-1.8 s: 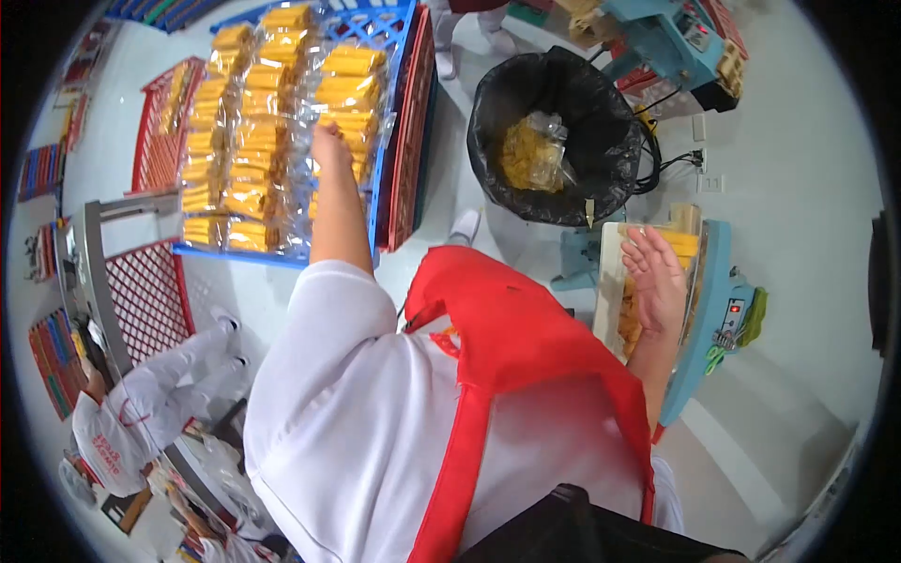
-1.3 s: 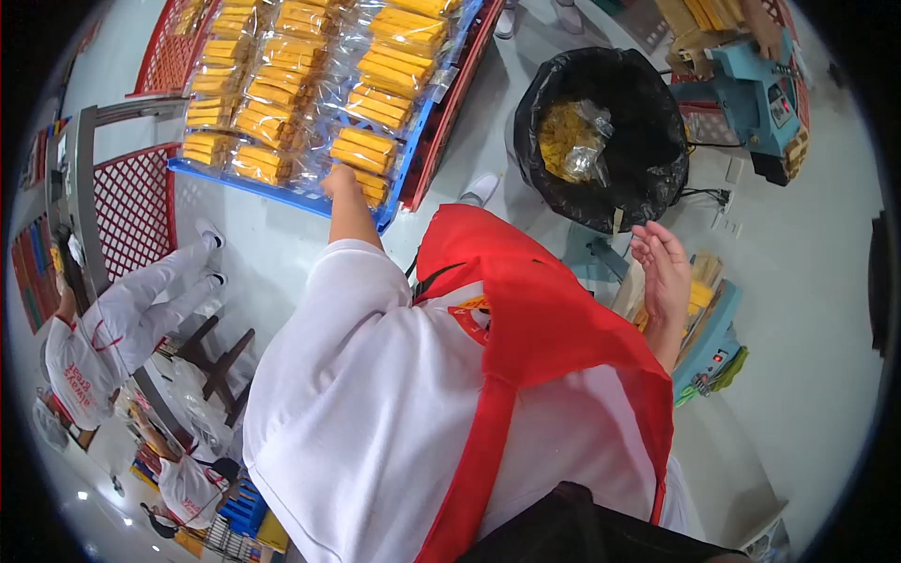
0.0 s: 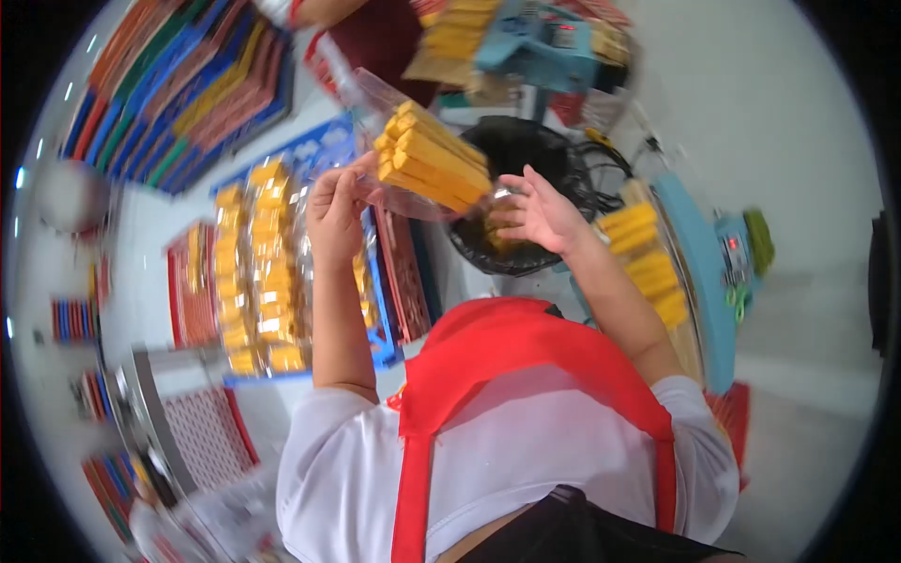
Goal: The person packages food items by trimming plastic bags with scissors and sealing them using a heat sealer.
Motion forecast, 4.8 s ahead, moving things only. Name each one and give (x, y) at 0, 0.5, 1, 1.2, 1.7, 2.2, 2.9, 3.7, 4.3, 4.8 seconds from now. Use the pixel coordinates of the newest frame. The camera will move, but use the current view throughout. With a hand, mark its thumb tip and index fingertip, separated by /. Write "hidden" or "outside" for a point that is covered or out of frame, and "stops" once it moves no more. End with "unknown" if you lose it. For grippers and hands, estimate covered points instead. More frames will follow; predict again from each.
clear plastic bag of yellow sticks: (425, 155) (812, 296) (838, 400) (796, 333) (790, 285) (768, 325) (777, 310) (755, 306) (722, 181) (715, 184)
left hand: (345, 178)/(356, 175) (750, 211)/(756, 173) (766, 270)/(775, 235) (762, 283)/(778, 218) (751, 316)/(764, 194) (716, 326)/(763, 244) (724, 298)/(734, 233) (646, 164)/(689, 193) (583, 102)/(623, 118) (638, 154)/(643, 119)
right hand: (533, 171)/(505, 180) (780, 299)/(770, 257) (785, 340)/(777, 299) (762, 317)/(739, 280) (766, 311)/(751, 265) (768, 317)/(761, 277) (732, 316)/(747, 276) (690, 168)/(663, 167) (645, 166)/(677, 127) (660, 177)/(686, 136)

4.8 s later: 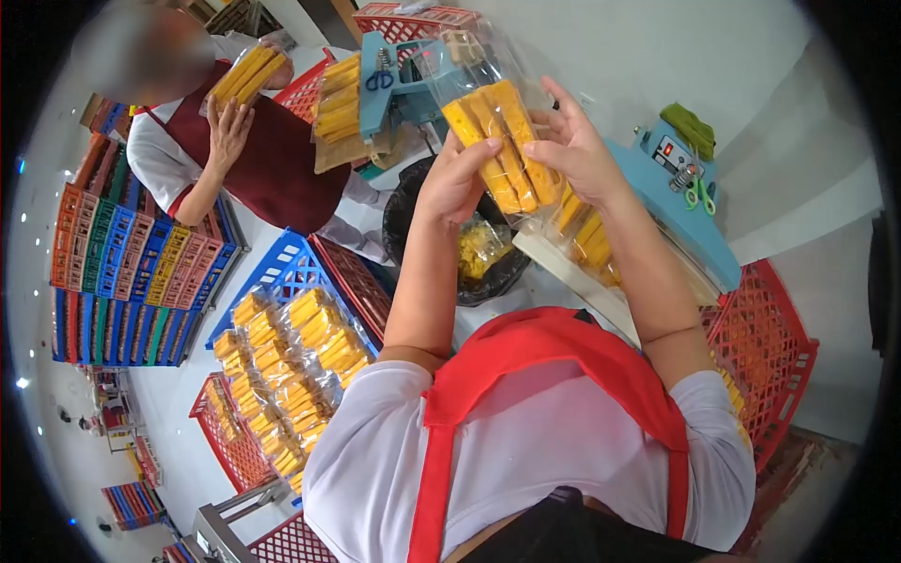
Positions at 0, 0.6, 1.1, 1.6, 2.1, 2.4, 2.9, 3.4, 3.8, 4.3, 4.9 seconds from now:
clear plastic bag of yellow sticks: (497, 138) (497, 123) (550, 145) (546, 164) (487, 167) (462, 165) (445, 163) (434, 164) (425, 167) (391, 199) (364, 209)
green-handled scissors: (697, 189) (697, 189) (697, 189) (697, 189) (697, 189) (702, 187) (691, 190) (696, 206) (694, 207) (544, 175) (458, 187)
left hand: (496, 140)/(491, 105) (516, 140)/(468, 84) (555, 178)/(520, 99) (547, 195)/(530, 115) (486, 198)/(485, 117) (456, 195)/(457, 131) (441, 182)/(443, 123) (429, 182)/(428, 116) (420, 187)/(423, 118) (378, 228)/(414, 149) (352, 230)/(386, 163)
right hand: (527, 146)/(540, 91) (563, 142)/(523, 152) (566, 178)/(566, 120) (690, 185)/(695, 176) (690, 184)/(695, 175) (693, 182)/(708, 175) (688, 178)/(699, 170) (700, 195)/(703, 189) (698, 213)/(700, 191) (604, 178)/(563, 145) (517, 187)/(475, 168)

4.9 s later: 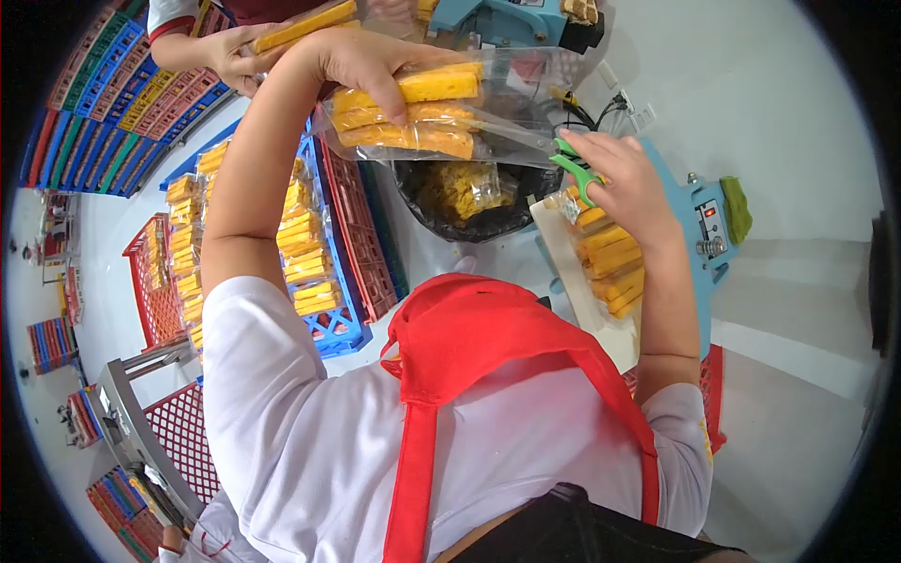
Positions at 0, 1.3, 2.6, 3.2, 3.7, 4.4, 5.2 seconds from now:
clear plastic bag of yellow sticks: (422, 110) (400, 78) (403, 73) (414, 97) (478, 134) (558, 164) (538, 138)
green-handled scissors: (563, 155) (562, 114) (520, 110) (599, 143) (724, 259) (727, 281) (727, 281)
left hand: (399, 129)/(472, 71) (368, 94)/(452, 47) (378, 89)/(440, 41) (379, 109)/(429, 53) (449, 152)/(494, 91) (551, 175)/(557, 162) (527, 153)/(549, 129)
right hand: (596, 179)/(569, 135) (598, 147)/(575, 105) (560, 129)/(558, 127) (621, 174)/(620, 161) (719, 267)/(720, 269) (556, 200)/(590, 155) (611, 174)/(603, 146)

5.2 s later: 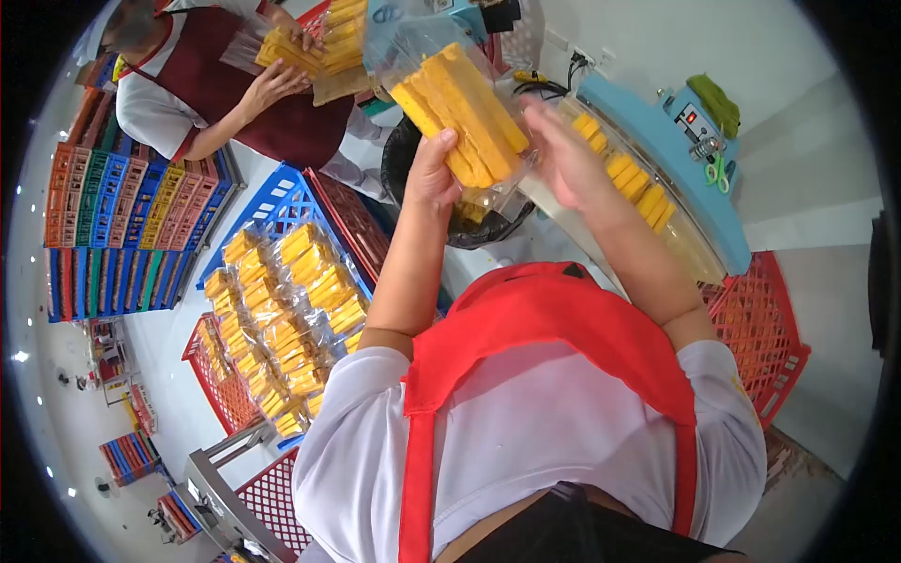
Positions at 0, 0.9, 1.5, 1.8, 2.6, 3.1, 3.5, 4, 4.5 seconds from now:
clear plastic bag of yellow sticks: (458, 115) (479, 118) (479, 97) (511, 82) (510, 101) (498, 97) (478, 104) (491, 169) (450, 95)
left hand: (451, 132)/(470, 104) (489, 147)/(489, 124) (474, 132)/(445, 73) (548, 166)/(419, 66) (521, 155)/(420, 73) (487, 103)/(462, 59) (450, 93)/(483, 77) (460, 138)/(501, 135) (372, 140)/(430, 87)
right hand: (532, 113)/(521, 94) (491, 143)/(495, 110) (525, 114)/(493, 104) (540, 120)/(520, 85) (551, 133)/(531, 89) (560, 118)/(521, 98) (549, 136)/(521, 98) (572, 62)/(563, 3) (547, 92)/(554, 50)

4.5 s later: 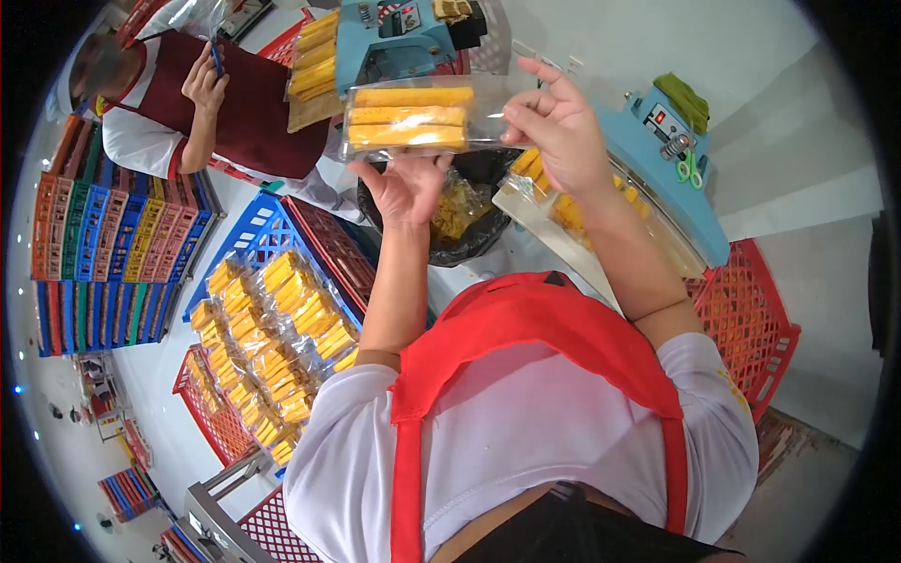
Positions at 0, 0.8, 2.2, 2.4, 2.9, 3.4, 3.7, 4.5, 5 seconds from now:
clear plastic bag of yellow sticks: (420, 118) (431, 106) (329, 106) (320, 112) (301, 127) (280, 140) (300, 128) (356, 102) (444, 117)
green-handled scissors: (688, 163) (688, 163) (474, 137) (452, 140) (438, 144) (414, 125) (410, 128) (686, 156) (688, 162)
left hand: (346, 167)/(401, 110) (377, 115)/(396, 75) (280, 122)/(288, 87) unknown
right hand: (514, 108)/(518, 65) (628, 103)/(622, 78) (483, 170)/(473, 122) (466, 170)/(453, 125) (459, 168)/(436, 132) (445, 143)/(426, 119) (439, 138)/(425, 118) (686, 156)/(689, 147) (617, 100)/(616, 86)

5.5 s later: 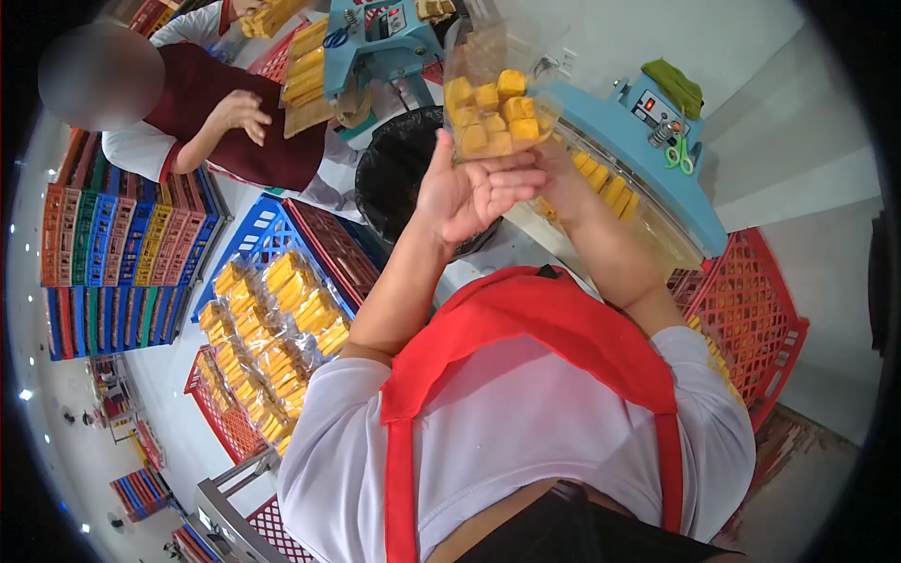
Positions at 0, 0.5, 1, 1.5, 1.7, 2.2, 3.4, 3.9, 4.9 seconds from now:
clear plastic bag of yellow sticks: (496, 113) (405, 99) (432, 105) (470, 157) (463, 133) (504, 136) (695, 283) (694, 295) (666, 308)
left hand: (443, 128)/(525, 157) (411, 126)/(351, 84) (426, 122)/(427, 91) (434, 139)/(473, 130) (432, 119)/(467, 105) (498, 110)/(532, 97) (684, 269)/(690, 261) (683, 278)/(684, 271) (676, 263)/(676, 251)
right hand: (526, 114)/(484, 108) (488, 109)/(462, 107) (468, 125)/(460, 98) (463, 81)/(430, 75) (454, 75)/(424, 90) (530, 70)/(506, 75) (706, 303)/(715, 285) (708, 310)/(716, 296) (701, 280)/(702, 268)

